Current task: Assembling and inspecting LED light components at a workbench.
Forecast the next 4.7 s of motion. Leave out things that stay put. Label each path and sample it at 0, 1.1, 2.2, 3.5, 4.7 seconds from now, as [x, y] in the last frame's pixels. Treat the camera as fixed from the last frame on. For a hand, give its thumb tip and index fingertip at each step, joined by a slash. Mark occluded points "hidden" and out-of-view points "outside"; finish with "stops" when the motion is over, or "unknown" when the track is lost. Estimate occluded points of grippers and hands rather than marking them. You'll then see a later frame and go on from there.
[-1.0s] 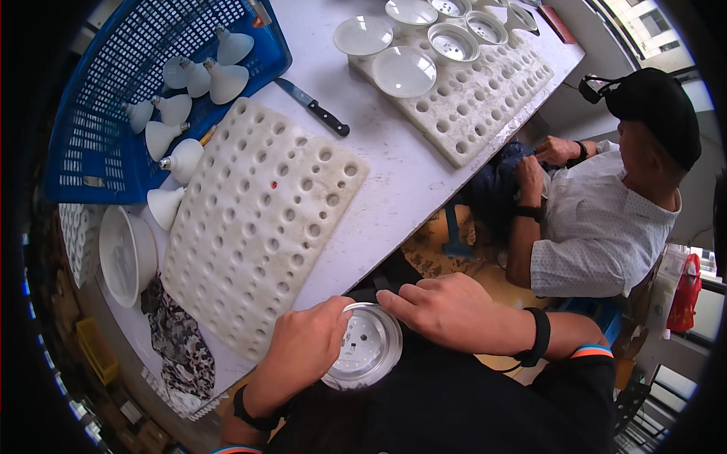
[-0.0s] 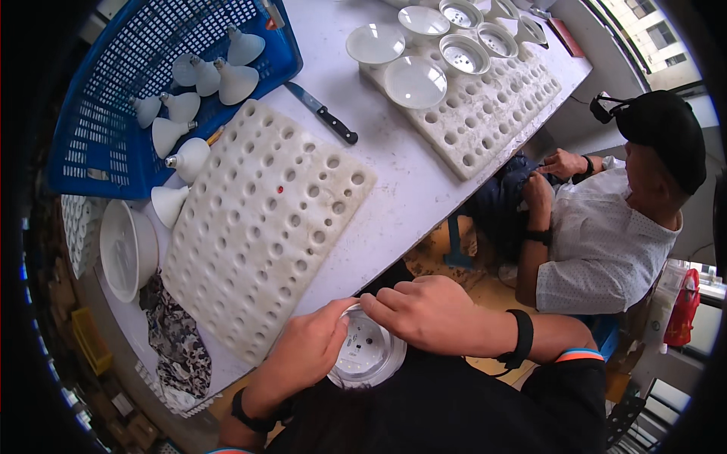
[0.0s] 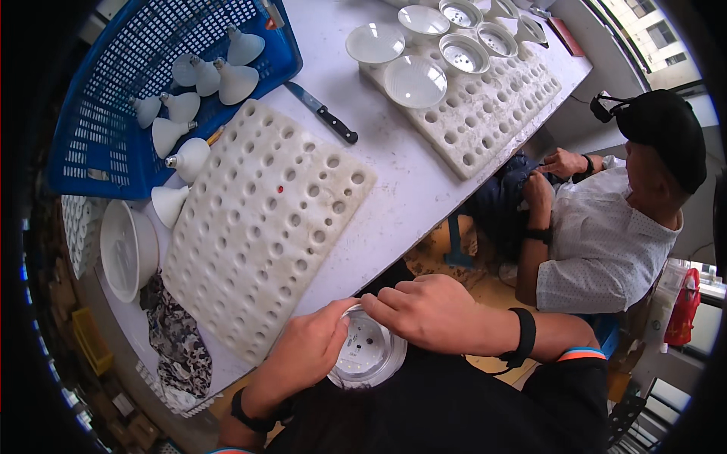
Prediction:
left hand: [346, 321]/[353, 302] [349, 329]/[363, 292] [353, 325]/[370, 296] [354, 318]/[364, 301] [359, 318]/[370, 290]

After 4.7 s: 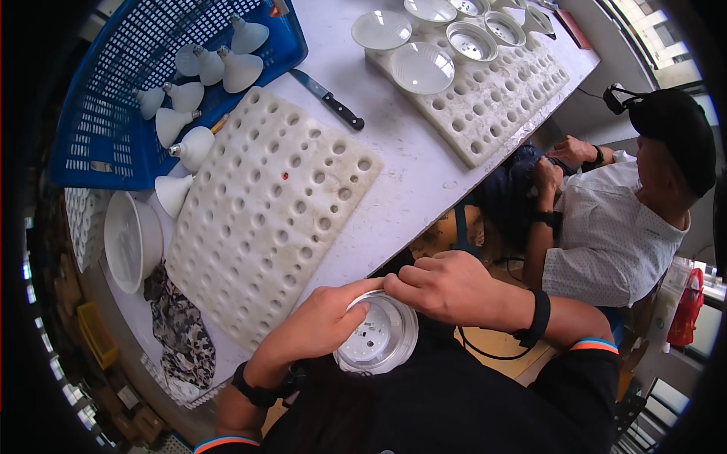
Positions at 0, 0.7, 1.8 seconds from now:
round white LED lamp housing: [375, 333] [359, 332] [368, 340]
left hand: [364, 306]/[376, 277] [357, 323]/[367, 278] [355, 332]/[361, 260]
right hand: [407, 297]/[403, 285] [386, 309]/[388, 297] [400, 307]/[397, 297]

